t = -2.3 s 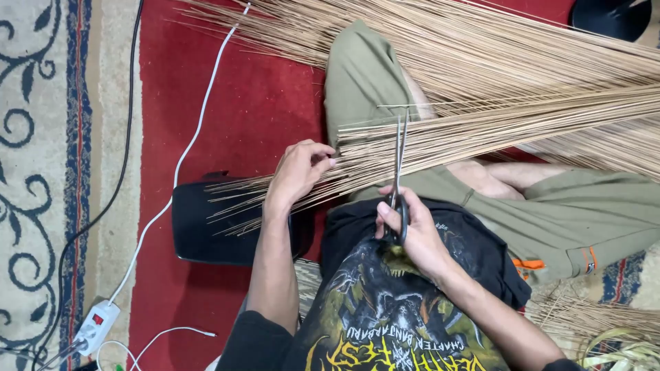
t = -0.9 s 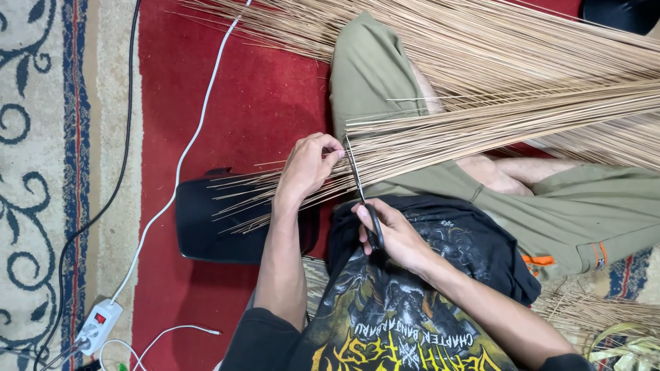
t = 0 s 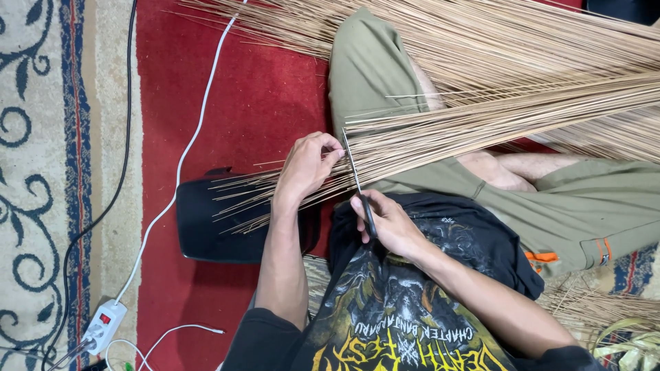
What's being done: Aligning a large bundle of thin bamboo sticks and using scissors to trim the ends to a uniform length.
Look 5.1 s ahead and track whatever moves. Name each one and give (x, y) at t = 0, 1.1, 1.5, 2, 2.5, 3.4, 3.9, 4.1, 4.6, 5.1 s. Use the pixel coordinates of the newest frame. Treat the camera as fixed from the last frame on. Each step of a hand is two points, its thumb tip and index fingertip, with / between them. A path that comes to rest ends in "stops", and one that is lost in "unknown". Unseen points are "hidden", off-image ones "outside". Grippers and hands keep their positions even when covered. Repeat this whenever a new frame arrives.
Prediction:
black-handled scissors: (360, 192) (360, 187) (360, 187) (360, 186) (362, 187) (361, 186) (361, 183) (360, 181) (363, 181) (395, 154)
left hand: (340, 154)/(341, 151) (341, 153)/(341, 151) (340, 153)/(342, 151) (339, 154)/(341, 150) (341, 154)/(344, 150) (343, 152)/(348, 150) (344, 156)/(348, 154) (344, 153)/(348, 153) (339, 155)/(342, 151) (359, 169)/(368, 165)
right hand: (352, 199)/(349, 204) (351, 196)/(348, 202) (352, 196)/(348, 203) (354, 197)/(350, 199) (353, 201)/(352, 205) (349, 199)/(351, 200) (348, 191)/(351, 194) (347, 191)/(351, 193) (351, 194)/(354, 193) (371, 176)/(382, 157)

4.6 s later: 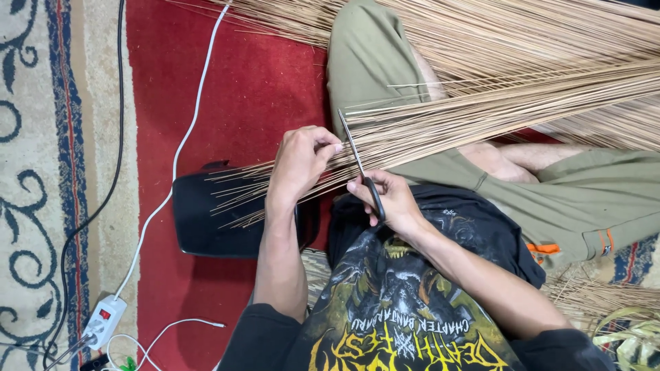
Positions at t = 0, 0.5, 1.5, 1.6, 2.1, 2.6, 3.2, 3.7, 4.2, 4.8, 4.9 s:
black-handled scissors: (363, 174) (396, 146) (577, 140) (602, 140) (648, 151) outside (638, 148) (589, 118) (593, 121) (561, 126) (547, 126)
bundle of thin bamboo sticks: (466, 120) (466, 120) (466, 120) (466, 120) (466, 120) (466, 120) (573, 92) (540, 98) (551, 98) stops
left hand: (338, 148)/(341, 143) (359, 161)/(369, 158) (453, 156)/(460, 153) (471, 153)/(478, 151) (524, 153)/(530, 149) (558, 156)/(558, 153) (487, 140)/(515, 62) (459, 131)/(460, 108) (464, 133)/(467, 104) (452, 135)/(451, 105) (444, 135)/(442, 106)
right hand: (351, 187)/(354, 186) (371, 169)/(382, 149) (528, 158)/(551, 138) (549, 154)/(575, 138) (590, 163)/(621, 142) (622, 170)/(658, 154) (587, 156)/(617, 144) (548, 129)/(569, 116) (556, 131)/(579, 118) (527, 137)/(547, 120) (514, 139)/(533, 122)

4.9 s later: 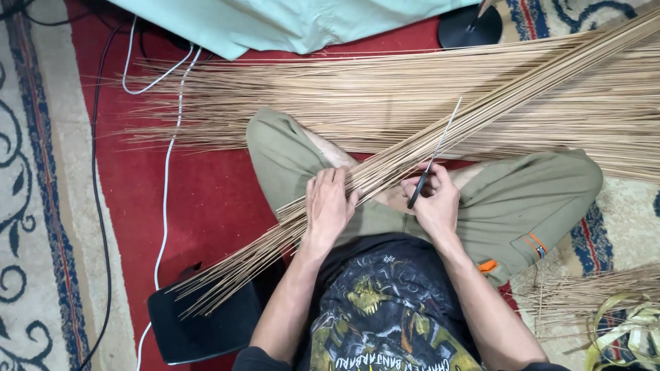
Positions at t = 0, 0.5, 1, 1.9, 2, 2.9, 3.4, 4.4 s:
black-handled scissors: (428, 168) (360, 193) (314, 228) (298, 272) (297, 273) (294, 270) (288, 260) (288, 256)
bundle of thin bamboo sticks: (418, 148) (394, 163) (370, 178) stops
left hand: (357, 196)/(346, 173) (304, 214)/(290, 192) (270, 232)/(270, 220) (273, 228)/(276, 227) (271, 228)/(275, 226) stops
right hand: (407, 186)/(418, 167) (345, 220)/(351, 195) (304, 257)/(310, 233) (290, 294)/(296, 283) (289, 296)/(295, 287) (284, 286)/(292, 285) (278, 272)/(287, 272) (278, 268)/(287, 269)

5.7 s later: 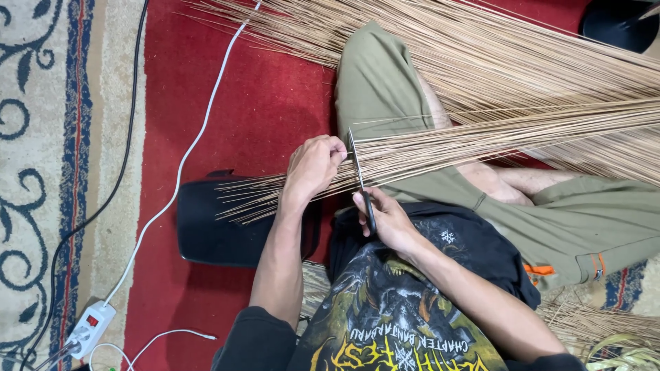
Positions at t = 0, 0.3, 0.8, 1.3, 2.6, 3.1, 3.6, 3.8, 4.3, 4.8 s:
black-handled scissors: (363, 189) (363, 189) (362, 189) (363, 188) (384, 172) (412, 172) (441, 171) (451, 170) (510, 170) (570, 167)
left hand: (342, 155)/(344, 156) (341, 157)/(343, 157) (341, 157)/(344, 156) (338, 157)/(343, 156) (356, 167)/(357, 167) (389, 184)/(391, 183) (409, 190)/(409, 187) (419, 189)/(420, 187) (471, 179)/(471, 178) (523, 169)/(528, 168)
right hand: (354, 195)/(351, 200) (354, 196)/(351, 201) (352, 198)/(350, 203) (352, 199)/(351, 200) (365, 190)/(371, 182) (394, 186)/(397, 182) (417, 186)/(425, 172) (426, 187)/(437, 171) (481, 179)/(497, 165) (536, 176)/(556, 162)

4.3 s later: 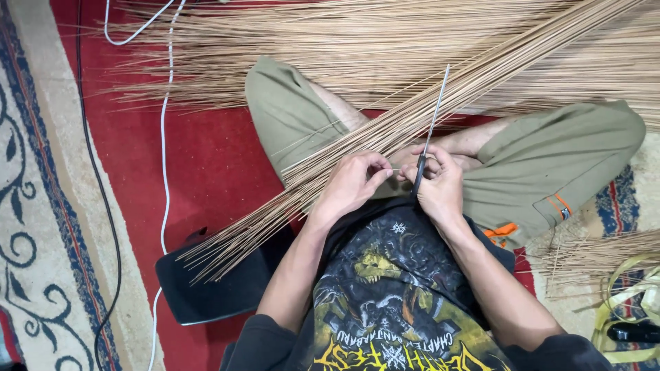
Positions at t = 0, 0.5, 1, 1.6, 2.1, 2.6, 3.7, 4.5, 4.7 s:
black-handled scissors: (425, 150) (487, 124) (488, 104) (478, 106) (445, 126) (375, 153) (309, 219) (310, 223) (309, 224)
left hand: (388, 175)/(389, 172) (441, 143)/(446, 140) (427, 127)/(430, 117) (421, 135)/(421, 124) (391, 145)/(393, 135) (340, 161)/(341, 150) (274, 195)/(276, 190) (282, 194)/(285, 190) (281, 194)/(284, 191)
right hand: (402, 168)/(412, 150) (458, 144)/(472, 124) (462, 124)/(477, 107) (455, 122)/(468, 108) (420, 143)/(431, 128) (358, 177)/(365, 157) (298, 242)/(303, 228) (301, 243)/(307, 233) (300, 244)/(307, 234)

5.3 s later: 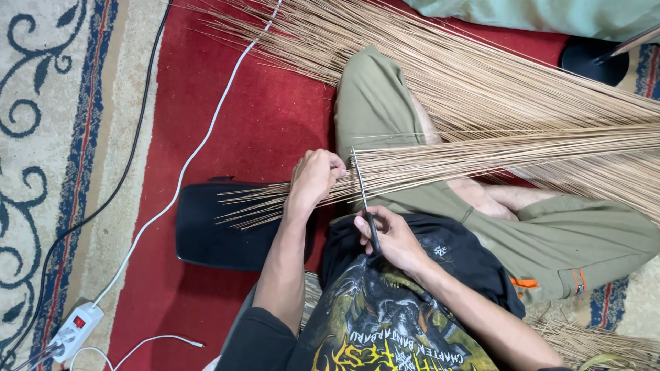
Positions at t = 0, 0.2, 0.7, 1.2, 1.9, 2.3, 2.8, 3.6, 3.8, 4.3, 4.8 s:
black-handled scissors: (367, 208) (367, 209) (369, 217) (363, 214) (358, 200) (358, 198) (358, 199) (368, 190) (390, 180) (438, 176) (503, 179)
left hand: (342, 172)/(346, 172) (340, 170)/(345, 170) (340, 166)/(344, 169) (341, 167)/(344, 169) (341, 167)/(344, 170) (341, 167)/(346, 170) (341, 167)/(346, 171) (346, 170)/(351, 170) (362, 179)/(365, 177) (406, 196)/(408, 195) (473, 190)/(473, 188)
right hand: (355, 222)/(357, 219) (355, 222)/(357, 220) (359, 226)/(358, 230) (354, 220)/(351, 228) (348, 205)/(347, 214) (349, 203)/(348, 212) (348, 205)/(348, 214) (351, 210)/(356, 201) (371, 198)/(380, 181) (410, 196)/(427, 174) (473, 193)/(491, 176)

